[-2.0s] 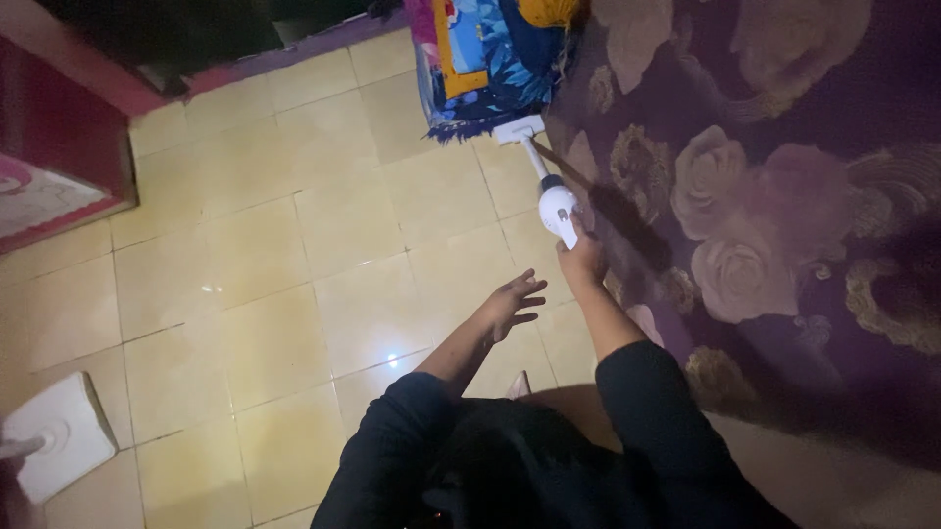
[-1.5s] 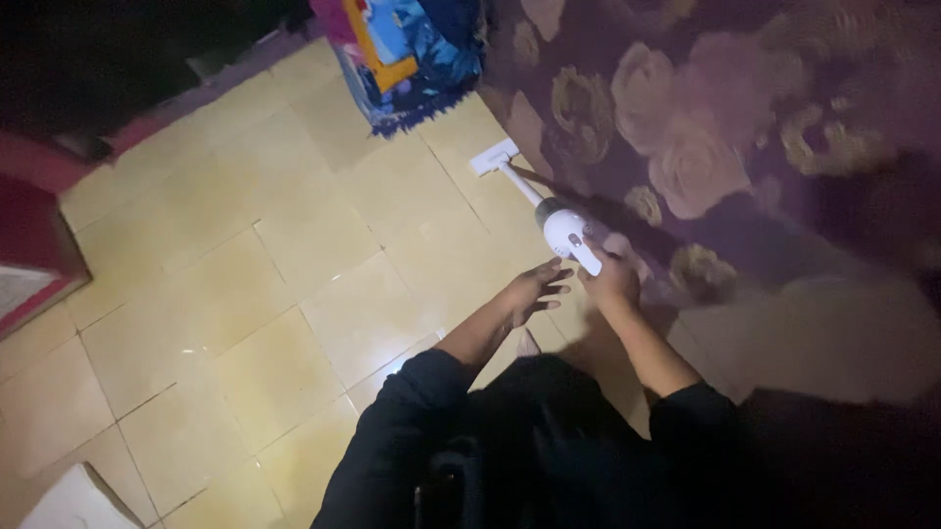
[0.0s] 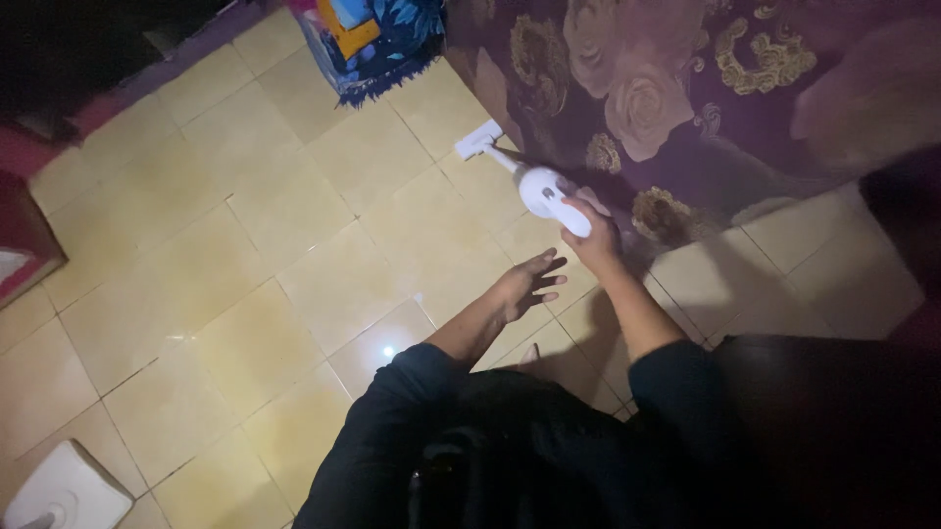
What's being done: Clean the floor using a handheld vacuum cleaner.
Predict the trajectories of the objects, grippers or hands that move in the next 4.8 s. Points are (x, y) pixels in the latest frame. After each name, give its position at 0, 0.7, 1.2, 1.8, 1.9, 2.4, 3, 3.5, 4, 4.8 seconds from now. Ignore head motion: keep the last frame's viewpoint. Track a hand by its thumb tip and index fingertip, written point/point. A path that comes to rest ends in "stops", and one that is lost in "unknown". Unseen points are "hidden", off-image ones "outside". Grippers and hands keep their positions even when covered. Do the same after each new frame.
white handheld vacuum cleaner: (538, 188) (581, 267) (593, 250) (589, 268) (591, 268) (602, 226) (609, 245) (614, 272) (601, 202) (544, 266)
left hand: (547, 256)/(555, 249) (594, 303)/(605, 311) (583, 295)/(595, 297) (587, 306)/(603, 311) (596, 306)/(613, 315) (619, 278)/(629, 274) (618, 286)/(628, 281) (618, 306)/(634, 310) (627, 247)/(626, 242) (542, 298)/(547, 308)
right hand: (563, 228)/(564, 199) (608, 328)/(620, 301) (621, 299)/(635, 281) (616, 322)/(621, 288) (624, 319)/(627, 288) (637, 267)/(642, 242) (643, 292)/(647, 259) (661, 328)/(667, 298) (628, 245)/(636, 219) (537, 322)/(533, 308)

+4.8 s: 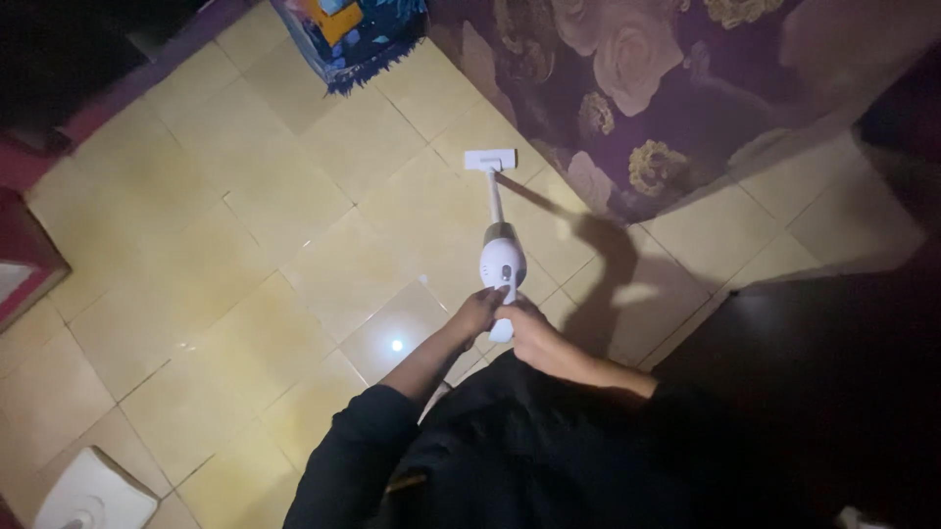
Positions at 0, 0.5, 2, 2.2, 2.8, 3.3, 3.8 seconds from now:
white handheld vacuum cleaner: (501, 254) (426, 309) (428, 244) (417, 267) (384, 325) (444, 270) (478, 236)
left hand: (502, 287)/(510, 296) (408, 338)/(413, 333) (415, 282)/(410, 265) (405, 302)/(399, 294) (364, 356)/(367, 351) (427, 299)/(420, 294) (460, 257)/(455, 261)
right hand: (496, 312)/(492, 297) (395, 360)/(386, 355) (412, 286)/(409, 277) (382, 335)/(378, 321) (332, 399)/(331, 385) (403, 320)/(404, 307) (463, 256)/(462, 253)

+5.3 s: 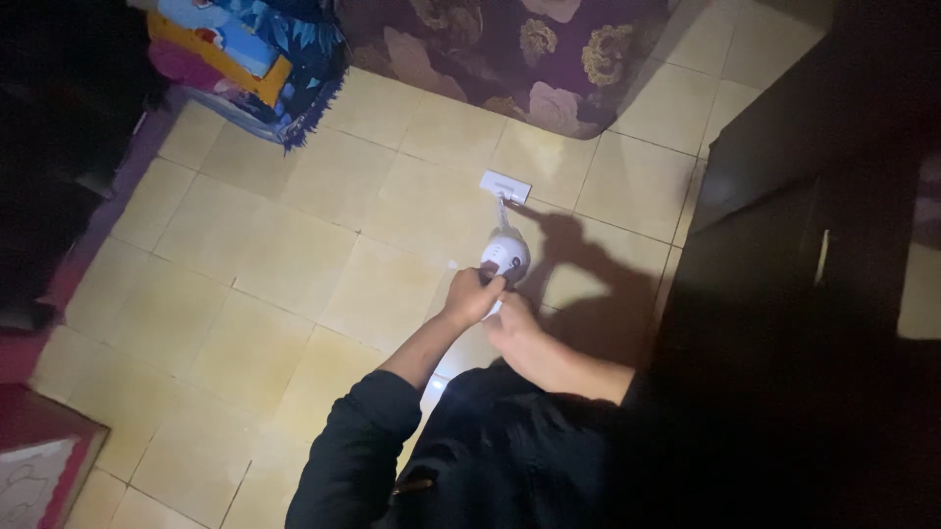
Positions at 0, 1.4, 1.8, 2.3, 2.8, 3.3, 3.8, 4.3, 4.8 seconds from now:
white handheld vacuum cleaner: (504, 253) (535, 218) (513, 262) (512, 267) (545, 221) (561, 200) (564, 246) (567, 247) (569, 213)
left hand: (502, 278)/(494, 280) (538, 233)/(532, 237) (516, 303)/(517, 289) (504, 310)/(508, 288) (542, 258)/(536, 240) (554, 230)/(549, 219) (568, 266)/(567, 280) (565, 275)/(573, 272) (561, 262)/(563, 249)
right hand: (487, 298)/(480, 291) (535, 236)/(529, 235) (509, 283)/(503, 287) (501, 315)/(494, 303) (534, 241)/(531, 241) (553, 221)/(554, 222) (562, 275)/(557, 267) (554, 293)/(576, 251) (562, 260)/(575, 227)

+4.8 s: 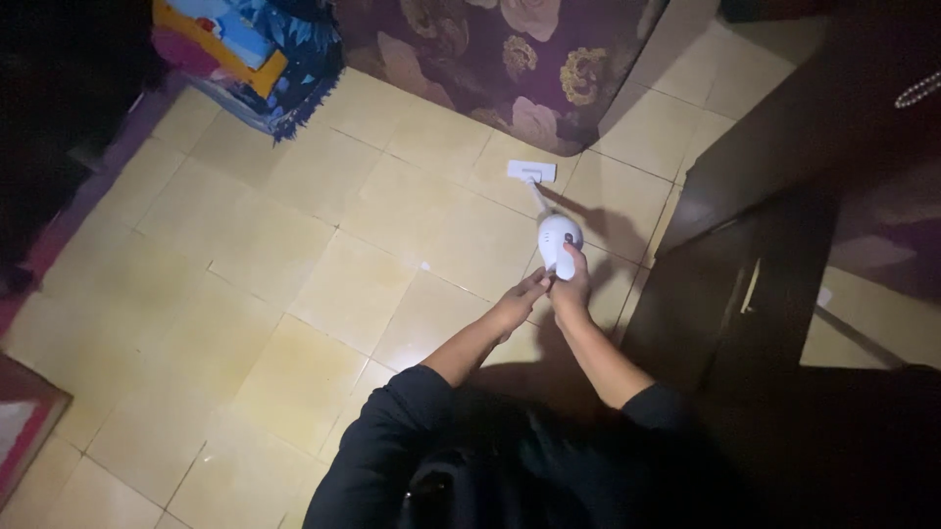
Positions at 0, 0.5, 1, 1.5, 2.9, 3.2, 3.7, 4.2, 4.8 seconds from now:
white handheld vacuum cleaner: (557, 232) (550, 232) (535, 287) (536, 334) (557, 266) (548, 310) (524, 354) (546, 320) (591, 235)
left hand: (548, 280)/(551, 267) (534, 284)/(533, 277) (532, 325)/(543, 323) (542, 375)/(536, 388) (543, 309)/(545, 302) (553, 337)/(559, 340) (522, 389)/(517, 396) (548, 353)/(544, 360) (583, 257)/(581, 264)
right hand: (548, 278)/(562, 246) (540, 273)/(559, 244) (524, 330)/(542, 298) (518, 392)/(533, 349) (548, 319)/(558, 281) (533, 364)/(551, 331) (486, 416)/(524, 378) (511, 375)/(547, 342) (567, 272)/(589, 246)

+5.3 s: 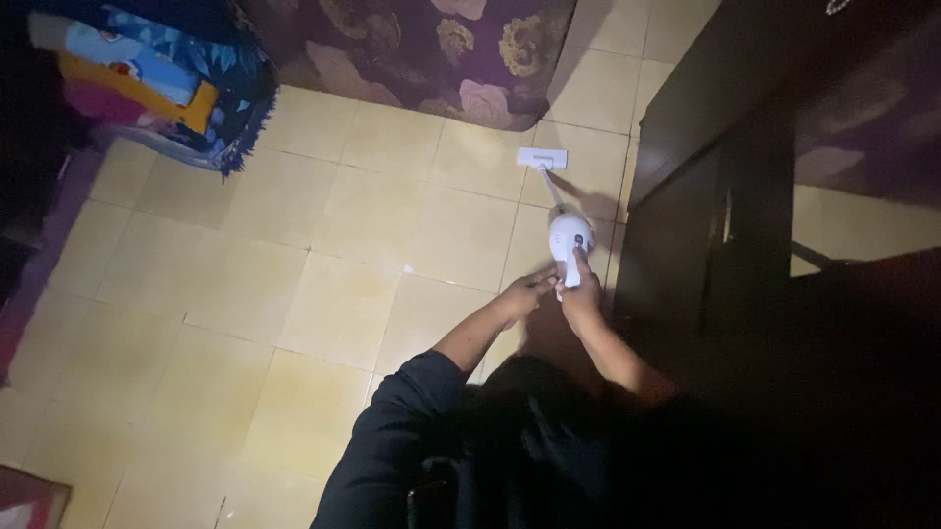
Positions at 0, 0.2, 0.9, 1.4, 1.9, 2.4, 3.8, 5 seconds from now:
white handheld vacuum cleaner: (568, 234) (557, 266) (549, 288) (580, 211) (591, 146) (586, 155) (560, 324) (589, 235)
left hand: (554, 280)/(560, 269) (563, 301)/(565, 297) (552, 317)/(543, 308) (564, 260)/(564, 247) (576, 203)/(569, 198) (572, 204)/(570, 200) (552, 350)/(563, 346) (555, 287)/(561, 287)
right hand: (562, 286)/(573, 248) (551, 320)/(560, 290) (517, 345)/(550, 309) (567, 249)/(583, 217) (583, 185)/(590, 152) (581, 197)/(583, 166) (537, 372)/(543, 344) (578, 279)/(577, 257)

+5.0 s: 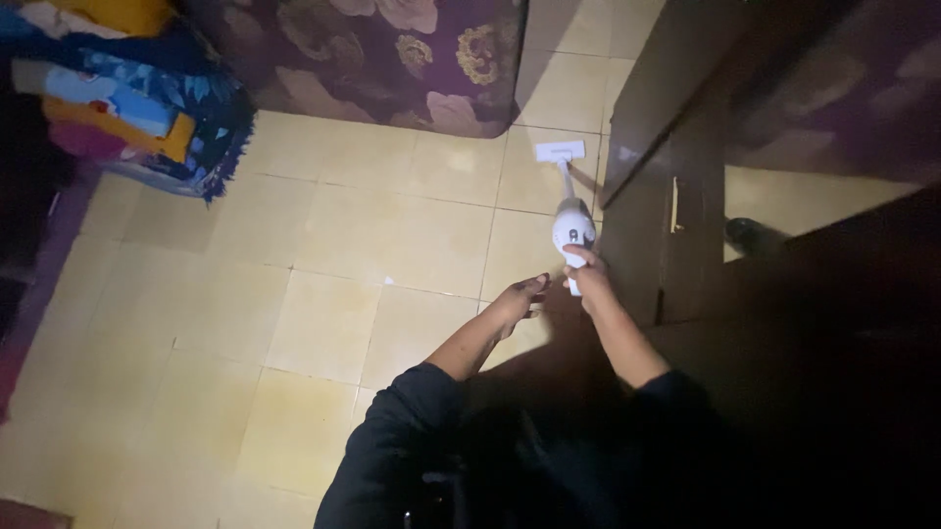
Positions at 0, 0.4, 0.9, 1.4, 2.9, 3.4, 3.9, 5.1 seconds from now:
white handheld vacuum cleaner: (572, 225) (574, 295) (585, 333) (580, 267) (595, 267) (586, 315) (592, 325) (597, 175)
left hand: (542, 277)/(550, 278) (566, 327)/(571, 329) (578, 375)/(581, 383) (564, 318)/(568, 316) (566, 315)/(564, 311) (574, 354)/(576, 347) (581, 371)/(589, 366) (547, 250)/(552, 254)
right hand: (566, 269)/(563, 248) (563, 342)/(563, 321) (572, 387)/(577, 367) (569, 309)/(570, 282) (594, 316)/(593, 294) (581, 362)/(585, 341) (575, 379)/(584, 351) (590, 203)/(592, 184)

